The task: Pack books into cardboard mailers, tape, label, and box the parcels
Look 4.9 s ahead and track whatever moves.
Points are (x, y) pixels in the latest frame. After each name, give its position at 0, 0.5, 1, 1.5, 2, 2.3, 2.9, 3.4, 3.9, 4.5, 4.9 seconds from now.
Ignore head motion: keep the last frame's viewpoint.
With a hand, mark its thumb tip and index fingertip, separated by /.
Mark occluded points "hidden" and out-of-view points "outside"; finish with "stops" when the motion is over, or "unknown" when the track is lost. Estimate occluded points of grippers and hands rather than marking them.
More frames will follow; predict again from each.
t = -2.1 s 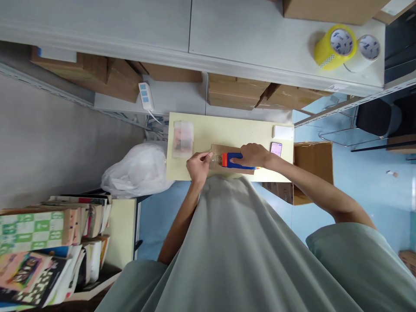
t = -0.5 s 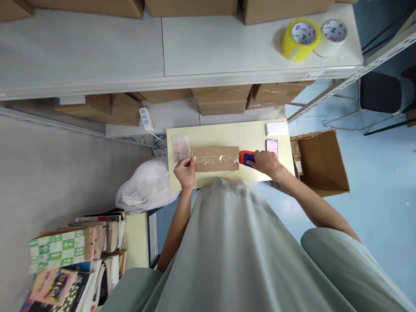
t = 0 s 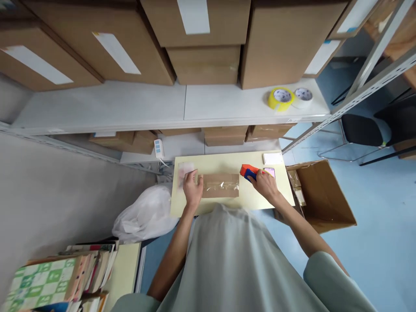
small brown cardboard box: (220, 185) (220, 185) (220, 185) (218, 185) (219, 185) (224, 184) (223, 176) (222, 182) (222, 175) (222, 186) (222, 185)
orange and blue tape dispenser: (251, 173) (228, 102) (223, 107) stops
left hand: (201, 174)/(199, 171) (218, 121)/(221, 109) (202, 154)/(203, 147) (210, 183)/(203, 184) (201, 184)/(202, 187) (202, 183)/(203, 183) (205, 192)/(207, 189) (204, 190)/(203, 184) (203, 185)/(198, 176) (201, 188)/(197, 185) (200, 188)/(199, 189)
right hand: (250, 176)/(258, 176) (230, 111)/(234, 102) (232, 116)/(233, 103) (230, 184)/(236, 176) (239, 180)/(238, 176) (238, 182)/(244, 179) (243, 186)/(243, 184) (242, 185)/(242, 185) (242, 179)/(240, 177) (245, 180)/(245, 186) (245, 183)/(247, 186)

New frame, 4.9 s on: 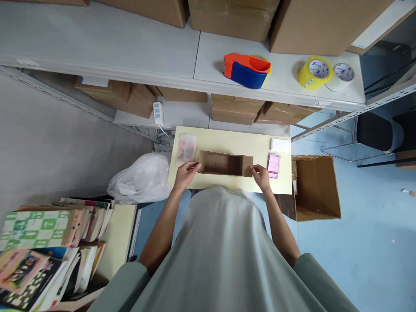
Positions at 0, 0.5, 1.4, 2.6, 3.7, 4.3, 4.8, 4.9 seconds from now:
pink item in translucent white wrap: (187, 146) (187, 146) (187, 146) (187, 147) (199, 145) (225, 149) (216, 159) (216, 160)
left hand: (201, 164)/(199, 164) (198, 159)/(198, 160) (195, 165)/(196, 162) (189, 156)/(179, 153) (192, 155)/(184, 152) (217, 156)/(212, 153) (198, 165)/(200, 157) (197, 166)/(200, 157)
right hand: (248, 165)/(249, 170) (249, 162)/(248, 168) (245, 164)/(249, 168) (247, 169)/(251, 169) (211, 153)/(214, 142) (234, 148)/(236, 140) (234, 163)/(223, 156) (234, 163)/(223, 158)

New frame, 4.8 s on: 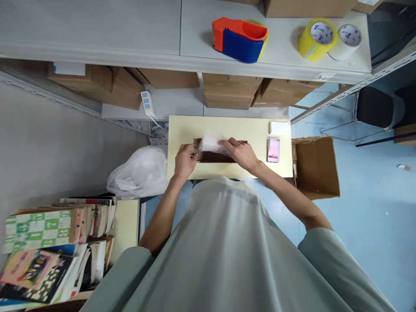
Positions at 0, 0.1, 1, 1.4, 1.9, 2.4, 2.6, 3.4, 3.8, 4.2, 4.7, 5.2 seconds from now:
orange and blue tape dispenser: (240, 40) (240, 40) (240, 40) (240, 40) (240, 40) (240, 40) (240, 40) (240, 40) (240, 40) (240, 40) (238, 39) (239, 69)
left hand: (196, 154)/(197, 146) (195, 155)/(197, 145) (199, 157)/(195, 144) (207, 159)/(205, 147) (213, 158)/(203, 143) (204, 151)/(201, 147) (204, 151)/(202, 146) (210, 156)/(208, 152) (213, 155)/(207, 152) (213, 142)/(208, 132) (222, 50)/(228, 39) (207, 97)/(206, 86)
right hand: (233, 148)/(221, 142) (232, 149)/(221, 145) (239, 146)/(235, 142) (240, 134)/(238, 130) (234, 137)/(236, 136) (238, 150)/(239, 144) (239, 152)/(239, 144) (245, 154)/(248, 151) (243, 152)/(248, 150) (247, 142)/(248, 138) (237, 53)/(241, 30) (237, 82)/(247, 70)

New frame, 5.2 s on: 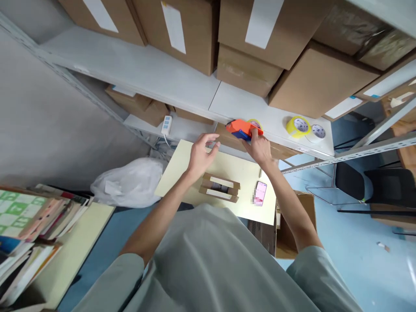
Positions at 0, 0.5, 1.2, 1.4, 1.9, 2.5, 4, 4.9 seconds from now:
orange and blue tape dispenser: (244, 130) (235, 173) (218, 187) (212, 191) (222, 193) (208, 187) (232, 195) (239, 192)
left hand: (218, 143)/(219, 137) (207, 170)/(210, 162) (196, 176)/(198, 180) (197, 180)/(198, 185) (189, 179)/(191, 182) (205, 179)/(204, 183) (210, 191)/(214, 184) (210, 183)/(205, 183)
right hand: (241, 137)/(250, 132) (231, 183)/(239, 176) (216, 198)/(223, 184) (208, 194)/(220, 193) (218, 191)/(232, 196) (203, 185)/(217, 188) (227, 193)/(241, 198) (237, 190)/(239, 187)

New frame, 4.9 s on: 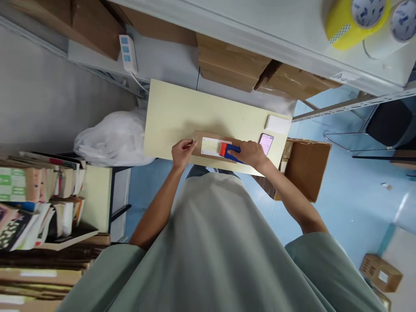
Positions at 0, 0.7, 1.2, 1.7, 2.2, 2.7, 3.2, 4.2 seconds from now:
small brown cardboard box: (214, 147) (215, 145) (215, 145) (217, 145) (210, 130) (192, 124) stops
orange and blue tape dispenser: (233, 152) (260, 156) (255, 153) (249, 144) (245, 137) (220, 143) (215, 169) (234, 173)
left hand: (197, 141)/(192, 141) (198, 138)/(192, 137) (199, 140)/(192, 138) (201, 140)/(195, 138) (189, 132)/(187, 129) (172, 137)/(170, 133) (192, 167)/(196, 162) (217, 173)/(218, 171)
right hand: (230, 151)/(233, 145) (257, 155)/(265, 156) (248, 156)/(250, 156) (251, 140)/(247, 148) (245, 137)/(244, 143) (218, 146)/(222, 149) (208, 177)/(219, 169) (231, 183)/(234, 170)

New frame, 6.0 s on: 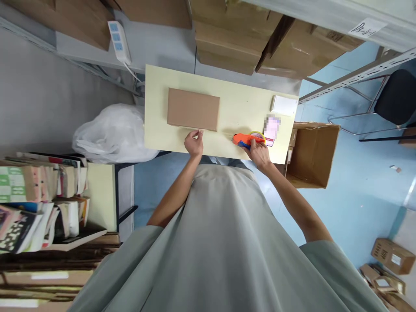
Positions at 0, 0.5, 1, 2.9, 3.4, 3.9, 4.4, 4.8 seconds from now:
small brown cardboard box: (193, 109) (195, 110) (210, 104) hidden (209, 118) (205, 121) (203, 121) (202, 120)
orange and blue tape dispenser: (248, 141) (245, 146) (239, 144) (223, 148) (253, 140) (230, 138) (239, 144) (238, 122)
left hand: (200, 130)/(199, 133) (204, 122)/(208, 129) (214, 120)/(210, 122) unknown
right hand: (243, 146)/(248, 140) (240, 151)/(245, 146) (235, 150)/(239, 145) (227, 153)/(222, 150) (256, 146)/(251, 142) (232, 143)/(226, 139) (248, 148)/(241, 144) (240, 128)/(236, 124)

